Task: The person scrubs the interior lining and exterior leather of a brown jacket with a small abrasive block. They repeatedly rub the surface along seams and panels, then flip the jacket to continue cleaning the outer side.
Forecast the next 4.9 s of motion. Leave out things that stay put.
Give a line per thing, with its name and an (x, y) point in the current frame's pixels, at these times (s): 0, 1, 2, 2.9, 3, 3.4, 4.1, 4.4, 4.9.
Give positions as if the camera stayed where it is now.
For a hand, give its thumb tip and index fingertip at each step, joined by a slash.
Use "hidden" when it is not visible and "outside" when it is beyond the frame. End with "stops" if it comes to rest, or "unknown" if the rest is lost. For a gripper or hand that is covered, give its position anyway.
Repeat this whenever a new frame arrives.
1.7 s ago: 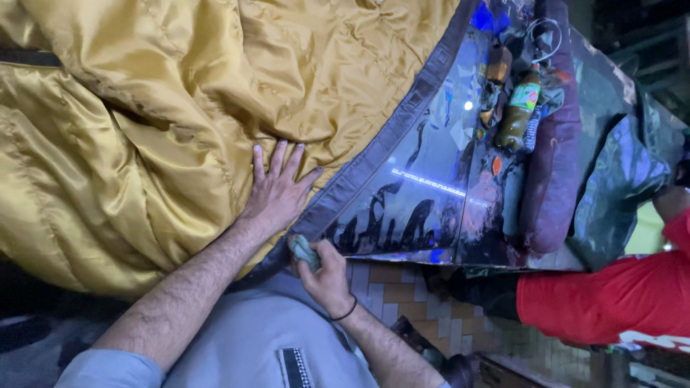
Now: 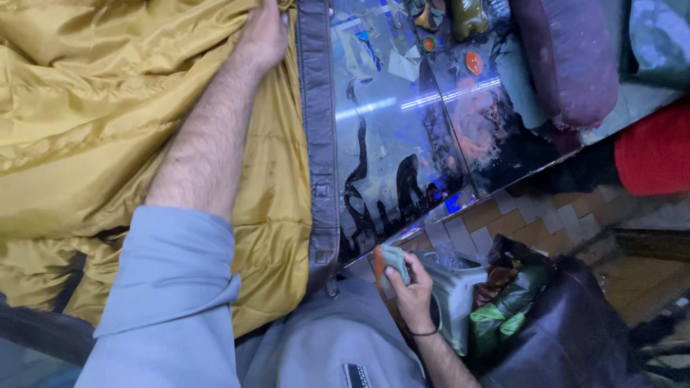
brown leather jacket with gold lining: (151, 151) (151, 173) (151, 173) (151, 173) (151, 173) (151, 173) (187, 127) (170, 127) outside
small grey-green and orange abrasive block: (391, 265) (319, 212) (339, 233) (327, 21) (333, 18) (390, 133) (396, 147) (395, 150) (400, 151)
left hand: (288, 17)/outside (297, 188)/(298, 149) (298, 190)/(301, 150) (297, 188)/(297, 149) (296, 186)/(297, 152) (277, 221)/(272, 203) outside outside outside
right hand: (388, 271)/(393, 255) (334, 215)/(317, 199) (363, 218)/(339, 217) (342, 23)/(321, 12) (351, 16)/(331, 7) (393, 136)/(397, 118) (397, 147)/(403, 133) (395, 147)/(401, 133) (400, 146)/(409, 132)

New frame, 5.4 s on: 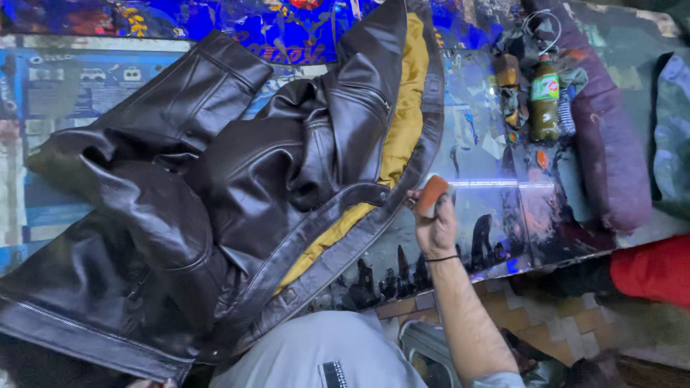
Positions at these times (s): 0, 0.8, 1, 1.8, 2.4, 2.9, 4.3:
brown leather jacket with gold lining: (237, 205) (230, 204) (237, 173) outside (246, 114) (301, 161) (439, 142)
small grey-green and orange abrasive block: (433, 196) (386, 176) (411, 165) outside (450, 140) (472, 162) (468, 163)
left hand: (173, 364)/(167, 355) (115, 304)/(120, 293) (88, 243)/(101, 233) outside (240, 255)/(246, 254) (255, 320)/(242, 329) (449, 216)/(442, 191)
right hand: (449, 196)/(431, 183) (395, 172)/(376, 163) (431, 150)/(408, 138) outside (457, 133)/(461, 122) (478, 162)/(478, 151) (464, 161)/(471, 159)

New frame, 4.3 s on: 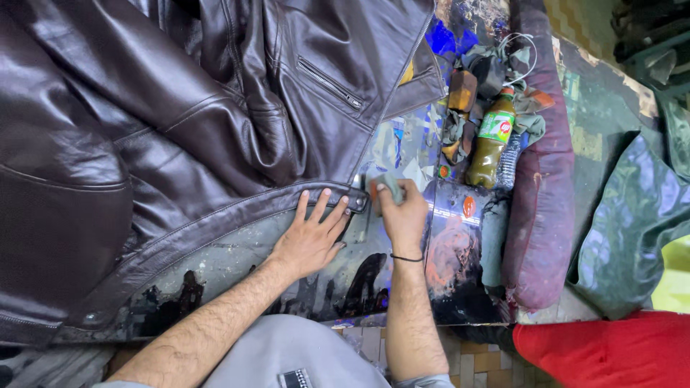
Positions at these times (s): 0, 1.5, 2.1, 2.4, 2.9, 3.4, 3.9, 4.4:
brown leather jacket with gold lining: (183, 129) (183, 129) (183, 129) (183, 129) (183, 129) (183, 129) (135, 131) (130, 125)
small grey-green and orange abrasive block: (385, 190) (481, 249) (466, 260) (446, 266) (459, 268) (460, 275) (362, 193) (319, 216)
left hand: (341, 247)/(344, 215) (340, 247)/(344, 216) (338, 247)/(342, 215) (337, 247)/(343, 216) (340, 249)/(346, 220) (271, 244)/(284, 229) (290, 200)/(305, 182) (282, 212)/(285, 166)
right hand: (380, 187)/(390, 187) (495, 247)/(489, 242) (470, 267)/(480, 254) (457, 274)/(459, 266) (453, 277)/(455, 266) (453, 273)/(464, 268) (375, 198)/(378, 183) (315, 217)/(331, 205)

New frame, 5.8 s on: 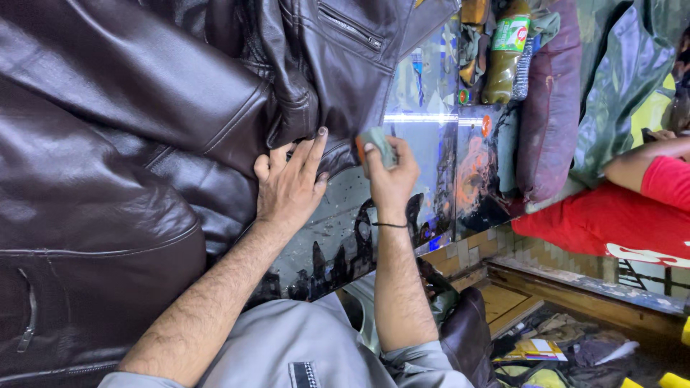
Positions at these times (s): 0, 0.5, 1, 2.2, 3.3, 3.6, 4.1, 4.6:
brown leather jacket with gold lining: (172, 151) (172, 151) (172, 151) (172, 151) (189, 126) (172, 134) (149, 149) (149, 149)
small grey-green and orange abrasive block: (375, 148) (405, 148) (382, 146) (417, 146) (405, 134) (408, 136) (361, 156) (362, 145)
left hand: (325, 179)/(323, 130) (325, 179)/(324, 133) (325, 178)/(325, 132) (319, 178)/(323, 146) (353, 177)/(359, 141) (339, 167)/(328, 140) (309, 183)/(304, 147) (329, 164)/(328, 112)
right hand: (380, 145)/(390, 140) (397, 144)/(407, 140) (378, 144)/(390, 138) (414, 142)/(426, 139) (418, 139)/(419, 128) (419, 139)/(419, 128) (366, 156)/(377, 137) (377, 149)/(356, 133)

